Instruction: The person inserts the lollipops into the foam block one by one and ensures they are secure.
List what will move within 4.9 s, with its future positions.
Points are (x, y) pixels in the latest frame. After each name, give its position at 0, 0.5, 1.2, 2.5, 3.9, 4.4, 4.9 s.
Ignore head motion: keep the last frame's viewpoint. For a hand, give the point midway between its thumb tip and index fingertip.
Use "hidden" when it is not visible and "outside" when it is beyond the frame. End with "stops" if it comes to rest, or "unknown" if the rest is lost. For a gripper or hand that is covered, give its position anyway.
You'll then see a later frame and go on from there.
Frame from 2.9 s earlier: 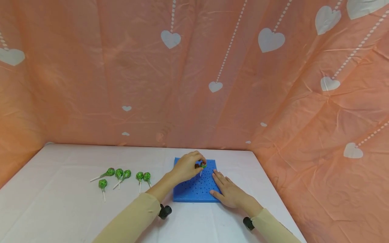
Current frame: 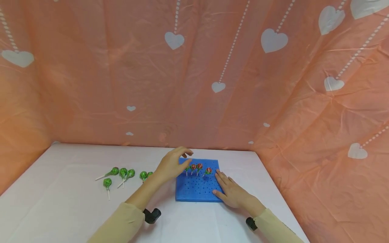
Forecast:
green and red wrapped lollipop: (143, 176) (143, 176) (143, 176) (144, 175) (166, 161) (186, 159) (203, 158)
left hand: (190, 158) (167, 158) (143, 169) (143, 173) (164, 162) (185, 159) (201, 158)

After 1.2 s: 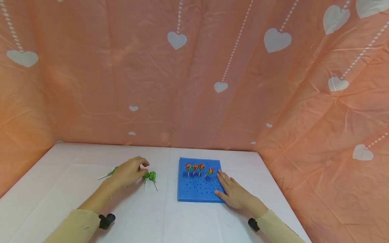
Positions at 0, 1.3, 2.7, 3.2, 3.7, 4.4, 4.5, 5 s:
green and red wrapped lollipop: (145, 176) (146, 174) (168, 161) (188, 159) (205, 158) (216, 163) (218, 164) (218, 167)
left hand: (146, 169) (145, 172) (166, 162) (187, 159) (204, 158) (216, 163) (218, 164) (217, 168)

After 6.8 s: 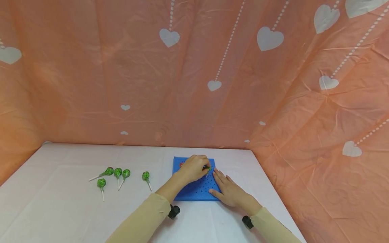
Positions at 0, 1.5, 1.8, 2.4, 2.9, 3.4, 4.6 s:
left hand: (208, 169) (203, 162) (189, 158) (153, 160) (145, 171) (146, 176) (146, 176)

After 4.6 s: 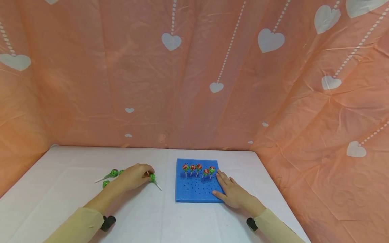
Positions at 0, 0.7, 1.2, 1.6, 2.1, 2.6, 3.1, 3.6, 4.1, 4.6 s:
green and red wrapped lollipop: (153, 178) (154, 175) (160, 172) (165, 171) (174, 172) (185, 172) (191, 173) stops
left hand: (150, 178) (152, 174) (158, 171) (163, 170) (172, 171) (184, 172) (190, 173) stops

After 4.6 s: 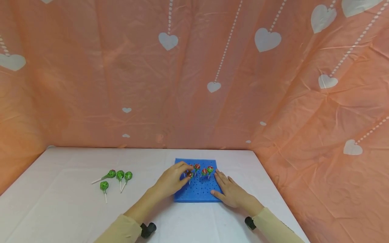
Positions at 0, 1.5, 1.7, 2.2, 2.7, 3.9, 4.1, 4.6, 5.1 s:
green and red wrapped lollipop: (128, 176) (128, 176) (128, 176) (128, 176) (128, 174) (136, 167) (139, 167) (148, 167) (160, 168)
left hand: (189, 175) (139, 165) (133, 167) (129, 174) (129, 175) (135, 168) (138, 167) (147, 166) (158, 167)

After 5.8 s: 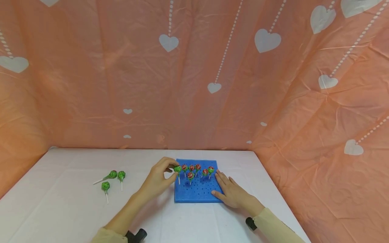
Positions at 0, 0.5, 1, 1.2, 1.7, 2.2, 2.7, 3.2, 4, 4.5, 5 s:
green and red wrapped lollipop: (178, 170) (188, 171) (195, 171) (196, 173) (196, 175) stops
left hand: (176, 170) (187, 171) (194, 171) (195, 173) (196, 175) (196, 176) (196, 179) (196, 178) (182, 170) (158, 167) (130, 168)

